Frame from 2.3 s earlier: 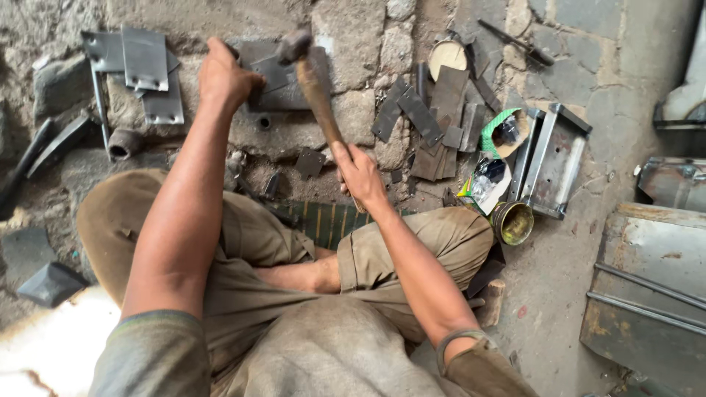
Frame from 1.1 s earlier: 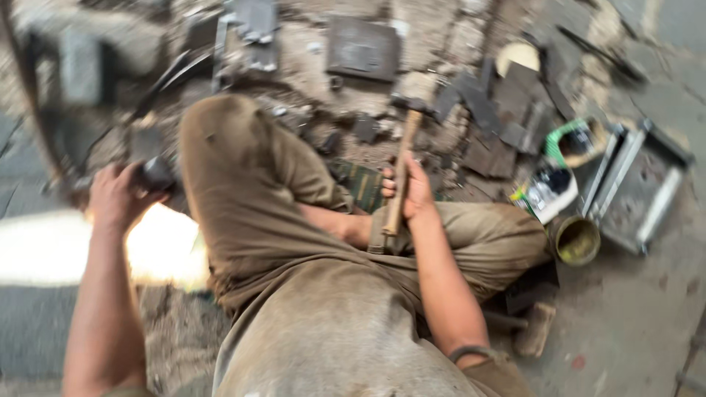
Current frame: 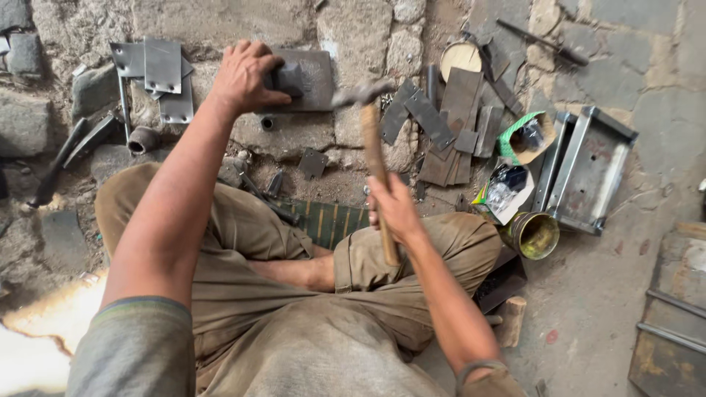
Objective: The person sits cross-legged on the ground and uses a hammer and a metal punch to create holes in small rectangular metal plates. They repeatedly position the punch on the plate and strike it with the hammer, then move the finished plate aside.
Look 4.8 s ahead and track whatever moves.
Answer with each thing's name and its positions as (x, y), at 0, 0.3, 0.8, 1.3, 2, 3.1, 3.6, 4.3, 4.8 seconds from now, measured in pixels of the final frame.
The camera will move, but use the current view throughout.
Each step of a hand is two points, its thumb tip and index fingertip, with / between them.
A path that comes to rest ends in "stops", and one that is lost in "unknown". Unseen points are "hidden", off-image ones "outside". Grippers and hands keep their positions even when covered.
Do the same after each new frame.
ball-peen hammer with wooden handle: (375, 163) (605, 192) (566, 92) (401, 79) (367, 171) (365, 176) (429, 119) (368, 211) (368, 223)
square-headed steel flatter block: (287, 79) (290, 81) (300, 78) (299, 79) (251, 116) (236, 125) (290, 86) (230, 159) (197, 145)
small metal hinge plate: (288, 82) (288, 82) (288, 82) (288, 82) (288, 82) (288, 82) (288, 82) (288, 82) (302, 93)
small metal hinge plate: (313, 163) (313, 163) (313, 163) (313, 163) (313, 163) (313, 163) (313, 163) (313, 163) (303, 184)
left hand: (287, 104)/(276, 62) (292, 106)/(284, 63) (306, 106)/(297, 69) (305, 108)/(297, 71) (262, 137)/(246, 91) (244, 137)/(221, 106) (295, 107)/(282, 67) (224, 152)/(223, 142) (295, 204)/(289, 202)
right hand: (372, 180)/(369, 185) (481, 165)/(475, 150) (477, 171)/(453, 155) (396, 156)/(388, 155) (370, 181)/(361, 198) (366, 183)/(360, 198) (393, 159)/(385, 150) (349, 177)/(364, 154) (310, 101)/(307, 93)

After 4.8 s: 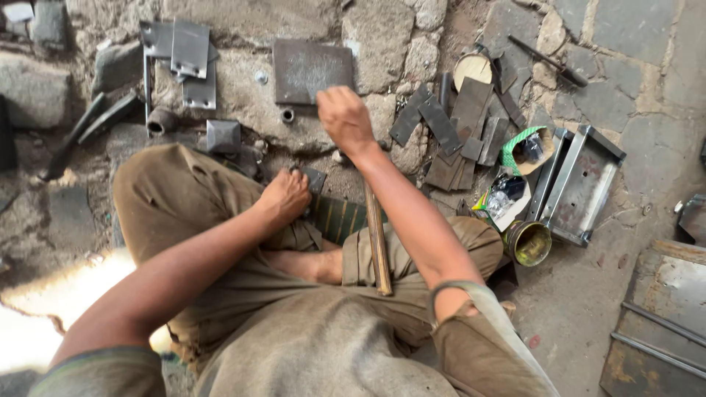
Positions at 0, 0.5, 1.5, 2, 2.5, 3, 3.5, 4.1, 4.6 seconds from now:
ball-peen hammer with wooden handle: (374, 221) (374, 221) (376, 81) (397, 138) (390, 88) (388, 180) (375, 187) (375, 187) (416, 227)
small metal hinge plate: (320, 88) (299, 83) (299, 83) (299, 83) (299, 83) (299, 83) (302, 78) (355, 38) (398, 4)
small metal hinge plate: (312, 179) (306, 176) (306, 176) (306, 176) (306, 176) (306, 176) (334, 148) (377, 27) (377, 27)
long steel punch: hidden (245, 50) (299, 45) (284, 57) (309, 66) (276, 135) (269, 157) stops
rectangular steel plate with holes: (190, 49) (190, 49) (190, 49) (190, 49) (190, 49) (190, 49) (190, 49) (193, 36) (153, 19)
left hand: (300, 198)/(294, 196) (270, 77)/(246, 55) (305, 61)/(296, 48) (295, 59)/(277, 46) (309, 83)/(302, 68) (268, 145)/(276, 128) (304, 84)/(285, 71) (202, 47)/(168, 36) (139, 18)/(138, 19)
right hand: (325, 97)/(323, 89) (337, 119)/(345, 110) (365, 112)/(374, 103) (386, 161)/(386, 161) (364, 130)/(375, 125) (360, 188)/(375, 170) (324, 156)/(333, 149) (383, 70)/(383, 74) (363, 205)/(369, 195)

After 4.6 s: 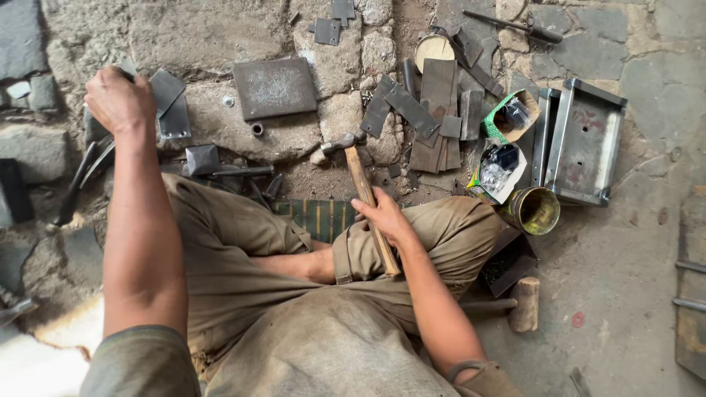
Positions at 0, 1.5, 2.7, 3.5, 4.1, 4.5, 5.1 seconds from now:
ball-peen hammer with wooden handle: (365, 198) outside (536, 313) (336, 167) (319, 139) (276, 83) (331, 145)
short thick steel punch: hidden hidden hidden (273, 166) (255, 90) (236, 62) (273, 67)
rectangular steel plate with holes: (126, 72) (264, 90) stops
left hand: (121, 76)/(121, 76) (176, 299)/(162, 283) (108, 315)/(113, 318) (273, 176)/(259, 166) (269, 100)/(252, 89) (256, 65)/(244, 55) (281, 71)/(276, 61)
right hand: (354, 204)/(361, 194) (377, 201)/(372, 199) (407, 233)/(400, 198) (360, 193)/(348, 179) (346, 197)/(352, 185) (343, 179)/(353, 166) (353, 213)/(360, 200)

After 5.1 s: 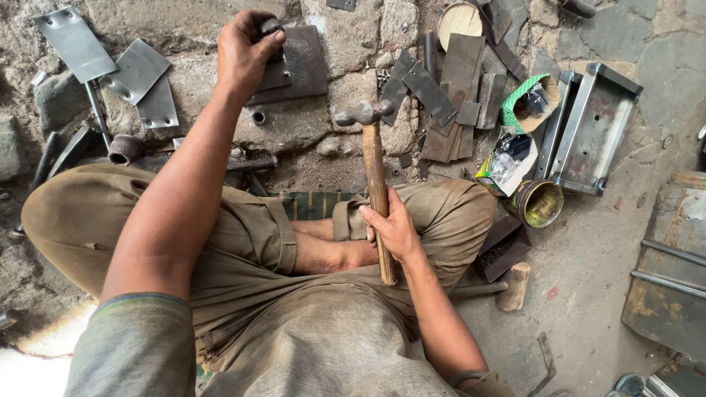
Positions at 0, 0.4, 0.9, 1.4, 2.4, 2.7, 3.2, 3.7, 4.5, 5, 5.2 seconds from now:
ball-peen hammer with wooden handle: (376, 182) (372, 162) (602, 191) (403, 133) (390, 155) (617, 229) (387, 137) (653, 181) (365, 109) (410, 96) (413, 89)
short thick steel punch: (270, 30) (274, 30) (284, 42) (270, 29) (286, 62) (286, 59) (299, 95) (230, 48) (228, 42) stops
rectangular steel plate with holes: (274, 75) (274, 75) (274, 75) (274, 75) hidden hidden hidden (260, 66) (262, 67) (243, 48) (237, 43)
left hand: (281, 36)/(274, 21) (284, 38)/(277, 23) (289, 53)/outside (278, 41)/(270, 15) (292, 69)/(288, 45) (289, 68)/(281, 23) (298, 95)/(283, 45) (262, 73)/(230, 67) (264, 72)/(232, 64) (230, 54)/(238, 63) (234, 54)/(221, 48)
right hand: (363, 209)/(369, 193) (360, 192)/(367, 177) (479, 165)/(487, 121) (403, 168)/(391, 168) (391, 194)/(378, 186) (491, 236)/(470, 202) (387, 174)/(381, 175) (558, 208)/(561, 137) (360, 127)/(356, 128) (407, 162)/(386, 164) (408, 158)/(386, 159)

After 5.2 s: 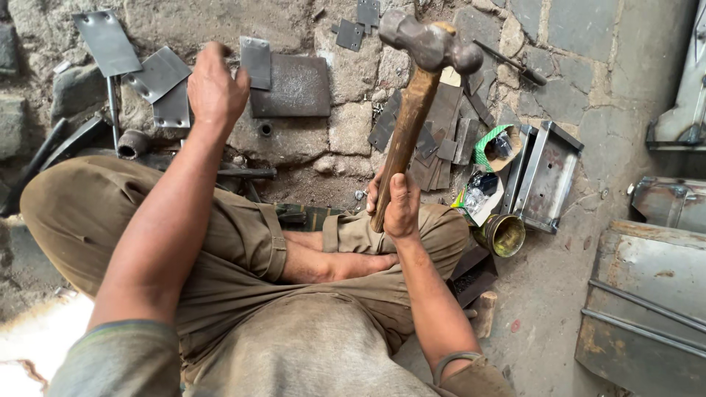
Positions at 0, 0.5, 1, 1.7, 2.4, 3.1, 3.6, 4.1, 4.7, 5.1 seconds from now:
ball-peen hammer with wooden handle: (408, 119) (412, 106) (366, 127) (315, 116) (381, 127) (340, 149) (362, 230) (362, 230) (352, 199) (354, 198)
short thick steel punch: (241, 62) (242, 69) (257, 78) (244, 70) (243, 70) (244, 66) (247, 98) hidden hidden hidden
thin pointed steel punch: hidden hidden hidden hidden hidden hidden hidden hidden (232, 81) (251, 92)
rectangular steel plate with holes: (255, 63) (257, 109) (263, 92) (264, 91) (266, 91) (266, 90) (282, 152) (273, 116) (280, 118) (280, 118)
left hand: (244, 74)/(232, 67) (256, 89)/(241, 74) (267, 93)/(253, 75) (266, 95)/(240, 75) (267, 95)/(230, 66) (267, 93)/(232, 69) (237, 110)/(240, 89) (115, 83)/(84, 76) (234, 83)/(222, 67) (266, 100)/(252, 90)
right hand: (400, 178)/(378, 179) (401, 173)/(379, 172) (370, 183)/(355, 186) (340, 141)/(339, 157) (362, 167)/(353, 167) (353, 175)/(347, 196) (297, 144)/(295, 135) (278, 108)/(281, 110) (340, 190)/(357, 176) (346, 201)/(346, 205)

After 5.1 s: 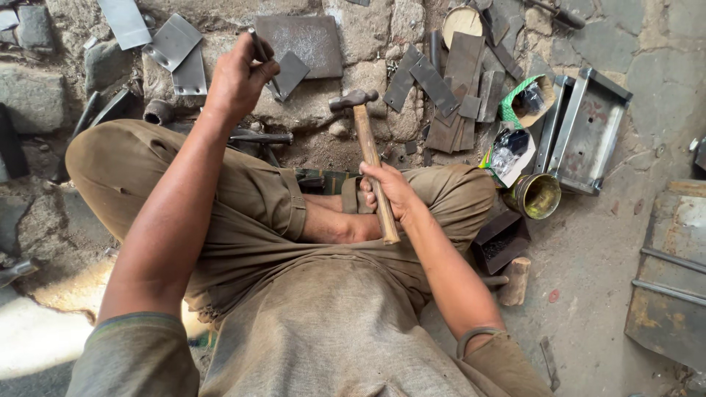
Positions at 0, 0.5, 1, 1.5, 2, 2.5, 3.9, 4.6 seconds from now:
ball-peen hammer with wooden handle: (371, 160) (387, 120) (621, 191) (375, 125) (329, 84) (516, 44) (378, 165) (378, 144)
thin pointed steel punch: (263, 57) (276, 56) (298, 71) (274, 44) (261, 23) (260, 13) outside (112, 2)
rectangular steel plate with holes: (288, 75) (288, 75) (288, 75) (284, 35) (271, 26) (281, 44) (285, 52) (285, 52)
left hand: (278, 65)/(263, 54) (289, 67)/(273, 63) (297, 83)/(286, 80) (291, 50)/(280, 49) (282, 31)/(269, 34) (274, 35)/(244, 14) (193, 13)/(179, 9) (138, 24)/(103, 16)
right hand: (364, 165)/(364, 170) (385, 166)/(390, 159) (554, 201)/(539, 150) (379, 158)/(378, 162) (337, 119)/(344, 130) (422, 114)/(412, 96) (370, 152)/(379, 153) (254, 63)/(264, 42)

